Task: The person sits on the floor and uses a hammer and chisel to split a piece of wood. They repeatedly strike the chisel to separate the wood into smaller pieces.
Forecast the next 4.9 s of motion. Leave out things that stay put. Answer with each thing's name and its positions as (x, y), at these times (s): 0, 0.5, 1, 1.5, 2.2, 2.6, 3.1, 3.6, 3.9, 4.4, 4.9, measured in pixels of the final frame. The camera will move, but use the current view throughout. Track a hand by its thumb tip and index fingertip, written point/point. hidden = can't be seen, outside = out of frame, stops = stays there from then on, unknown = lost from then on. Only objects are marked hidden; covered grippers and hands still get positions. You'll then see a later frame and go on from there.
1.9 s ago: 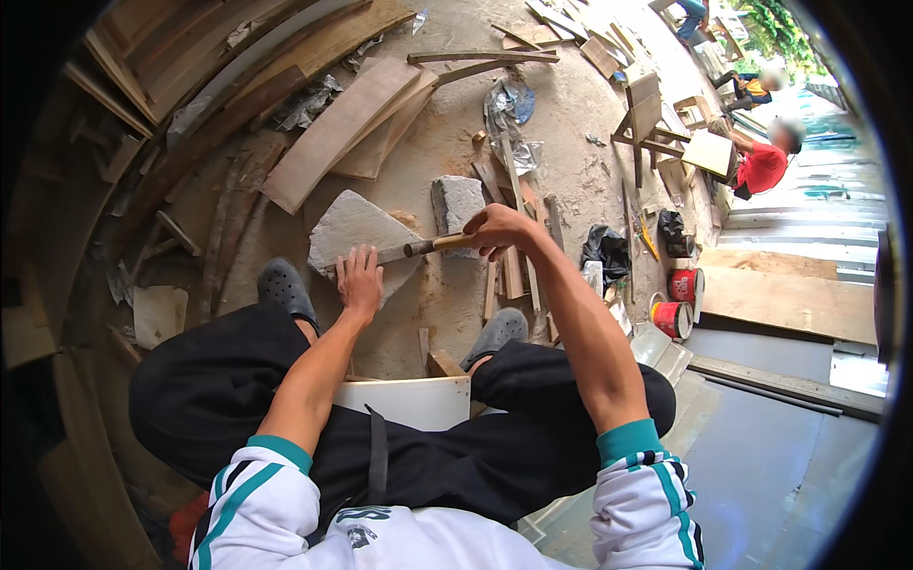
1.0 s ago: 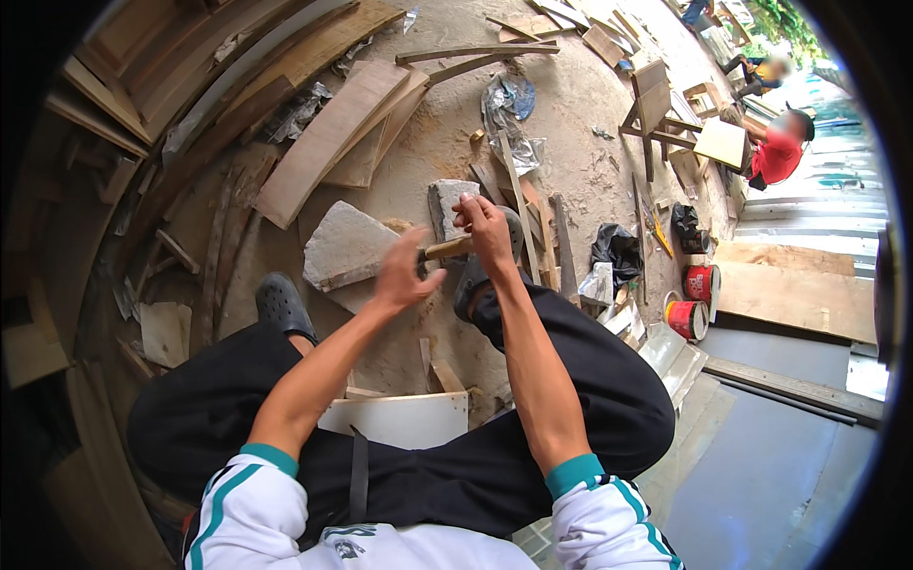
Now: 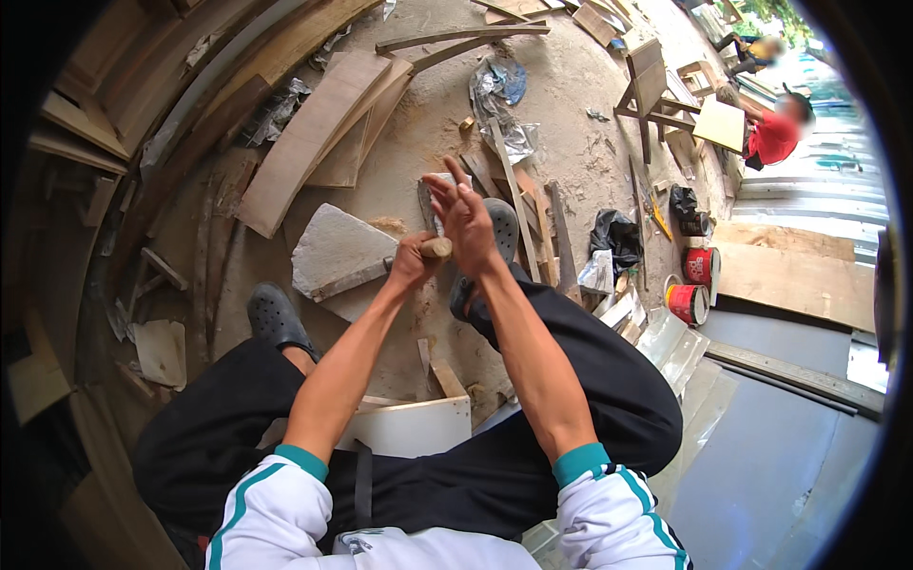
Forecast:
claw hammer with wooden handle: (417, 255) (392, 243) (364, 247) (376, 261) (436, 274) (433, 277) (492, 325) (532, 319) (542, 347) (540, 323) (585, 314)
dark weathered wooden strip: (382, 269) (382, 269) (382, 269) (382, 269) (382, 269) (382, 269) (382, 269) (382, 269) (411, 255) (448, 228) (501, 298)
left hand: (446, 258)/(438, 256) (418, 241)/(416, 242) (369, 220)/(360, 236) (377, 231)/(359, 252) (457, 249)/(445, 257) (453, 255)/(444, 267) (510, 324)/(492, 313) (440, 292)/(435, 259) (400, 270)/(394, 246) (422, 237)/(426, 250) (457, 276)/(476, 309)
right hand: (479, 183)/(465, 158) (449, 195)/(441, 170) (477, 267)/(471, 260) (439, 287)/(439, 277) (541, 283)/(533, 282) (570, 245)/(567, 248) (488, 293)/(459, 319) (522, 301)/(520, 311) (532, 323)/(526, 335) (531, 306)/(525, 319) (563, 298)/(573, 300)

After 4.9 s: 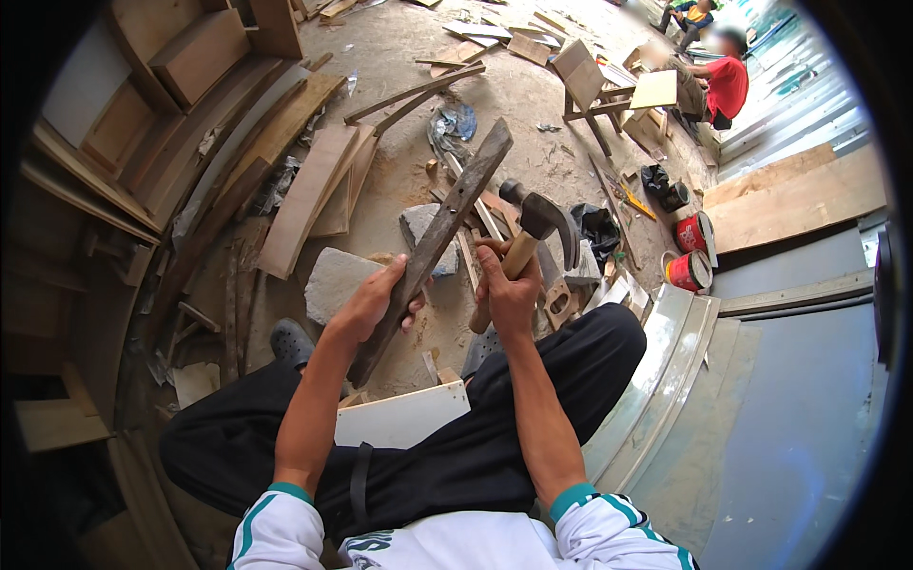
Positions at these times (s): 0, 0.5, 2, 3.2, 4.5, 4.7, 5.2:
claw hammer with wooden handle: (514, 259) (509, 270) (421, 302) (443, 309) (412, 314) stops
dark weathered wooden strip: (428, 254) (410, 258) (354, 291) (375, 282) stops
left hand: (401, 253)/(428, 282) (405, 266)/(402, 274) (362, 301)/(360, 280) (378, 297)/(377, 273) (382, 299)/(380, 270) unknown
right hand: (486, 249)/(501, 252) (488, 260)/(493, 265) (406, 296)/(417, 308) (432, 299)/(435, 313) (404, 306)/(414, 303) stops

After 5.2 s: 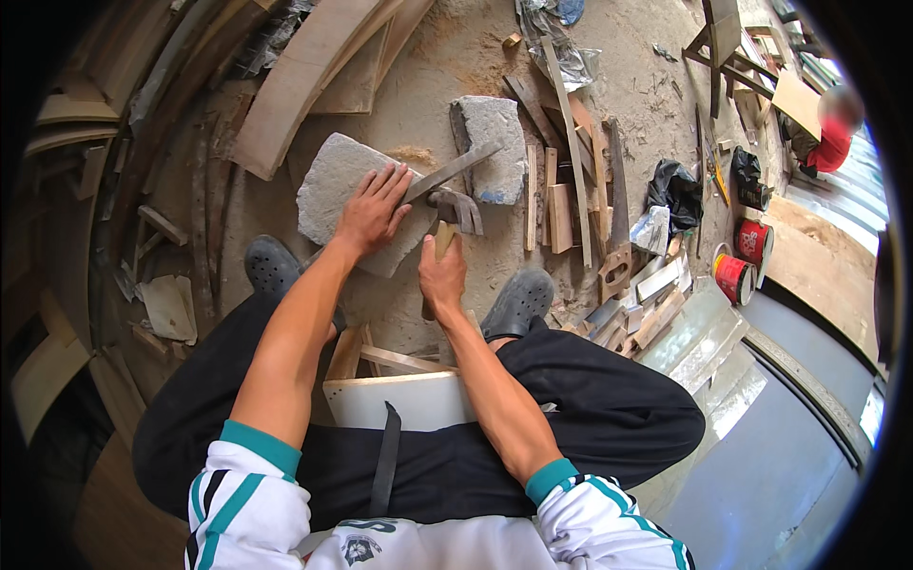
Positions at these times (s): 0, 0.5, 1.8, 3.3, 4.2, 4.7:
claw hammer with wooden handle: (441, 249) (462, 242) (474, 231) (473, 233) (465, 245) (480, 244)
right hand: (431, 235)/(445, 229) (450, 230)/(463, 225) (456, 228)/(468, 225) (448, 235)/(461, 231) (451, 245)/(465, 234) (466, 240)/(481, 237)

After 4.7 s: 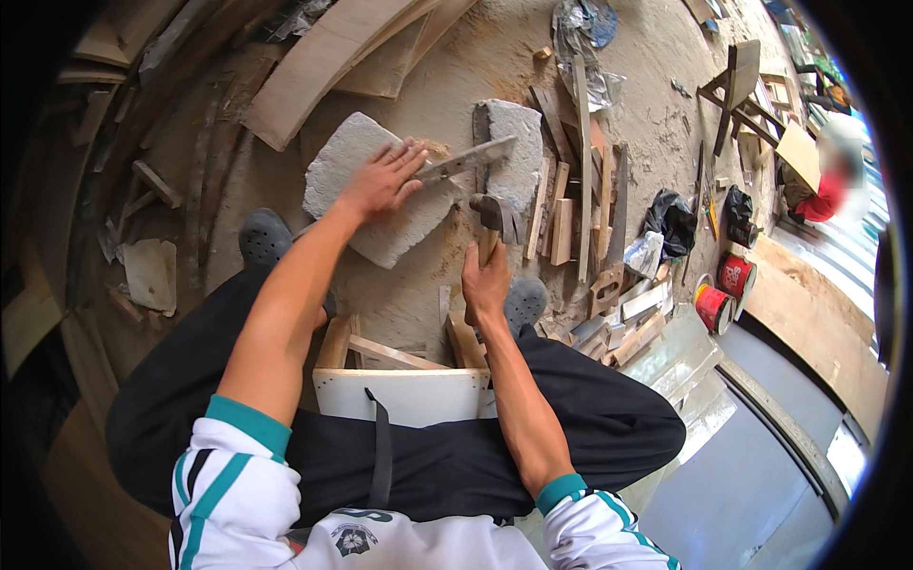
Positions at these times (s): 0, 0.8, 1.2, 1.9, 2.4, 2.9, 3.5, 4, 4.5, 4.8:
claw hammer with wooden handle: (486, 248) (470, 211) (465, 214) (536, 276) (585, 339) (620, 343) (599, 305) (585, 354) (611, 362) (545, 406)
dark weathered wooden strip: (411, 181) (410, 187) (409, 183) (407, 176) (512, 229) (513, 267) (454, 273) (550, 352) (569, 351) (531, 353)
left hand: (418, 184)/(424, 152) (420, 194)/(423, 143) (420, 192)/(418, 138) (416, 185)/(415, 160) (503, 236)/(524, 181) (495, 290)/(520, 227) (482, 297)/(477, 234) (538, 370)/(588, 312) (557, 371)/(599, 319) (514, 371)/(566, 326)
right hand: (474, 243)/(488, 241) (456, 209)/(465, 201) (455, 213)/(463, 200) (516, 274)/(524, 275) (565, 328)/(562, 328) (588, 331)/(588, 326) (587, 287)/(572, 276) (556, 362)/(557, 337) (585, 373)/(580, 342) (526, 444)/(527, 398)

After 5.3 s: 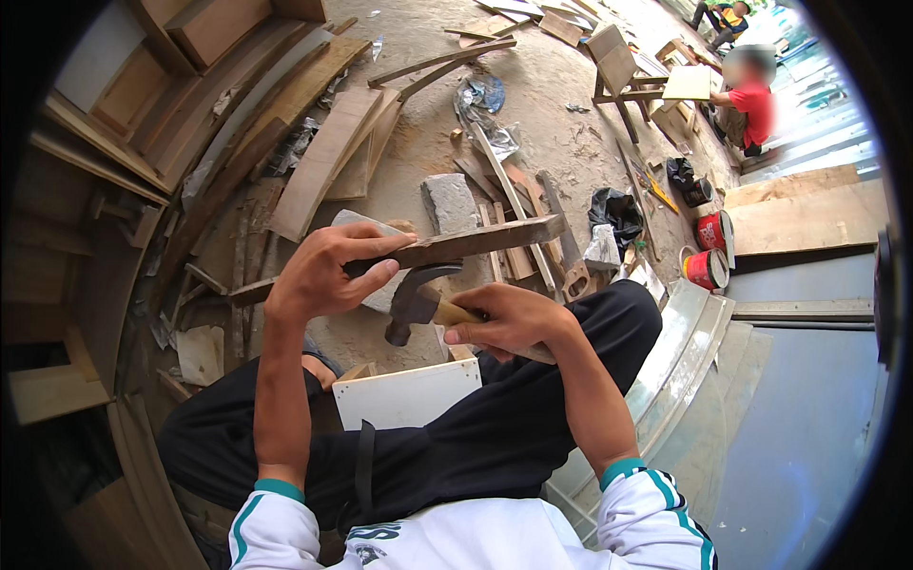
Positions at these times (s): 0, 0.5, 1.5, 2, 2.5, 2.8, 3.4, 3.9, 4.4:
claw hammer with wooden handle: (464, 319) (459, 324) (442, 291) (453, 290) (435, 289) (438, 283) (439, 293) (419, 288) (429, 294)
dark weathered wooden strip: (402, 258) (402, 262) (387, 278) (379, 271) (386, 278) (381, 277) (386, 287) (379, 283) (385, 297)
left hand: (388, 265)/(412, 234) (392, 269)/(413, 241) (401, 275)/(384, 274) (387, 255)/(382, 270) (393, 263)/(376, 287) (390, 263)/(375, 285) (397, 274)/(384, 286) (384, 290)/(385, 272) (386, 304)/(386, 295)
right hand: (445, 338)/(463, 334) (440, 342)/(457, 339) (430, 298)/(461, 292) (437, 291)/(465, 293) (421, 295)/(447, 295) (422, 287)/(450, 287) (421, 294)/(451, 296) (412, 283)/(439, 304) (420, 293)/(456, 307)

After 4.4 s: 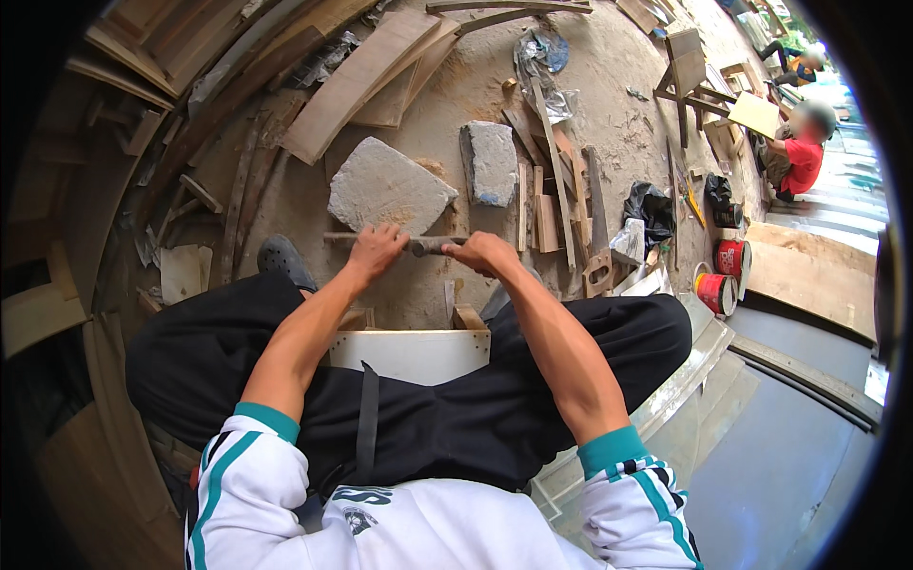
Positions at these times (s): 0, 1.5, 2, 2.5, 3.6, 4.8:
claw hammer with wooden handle: (451, 249) (452, 249) (455, 251) (462, 261) (457, 272) (466, 279)
dark weathered wooden strip: (399, 241) (392, 260) (422, 262) stops
left hand: (399, 249)/(401, 239) (398, 271)/(386, 262) (430, 260)/(436, 245) (488, 268)/(474, 261) (483, 282)/(474, 279) (483, 278)/(468, 279)
right hand: (442, 246)/(477, 269) (469, 243)/(490, 238) (477, 255)/(493, 245) (476, 254)/(497, 260) (481, 252)/(497, 276) (475, 283)/(493, 285)

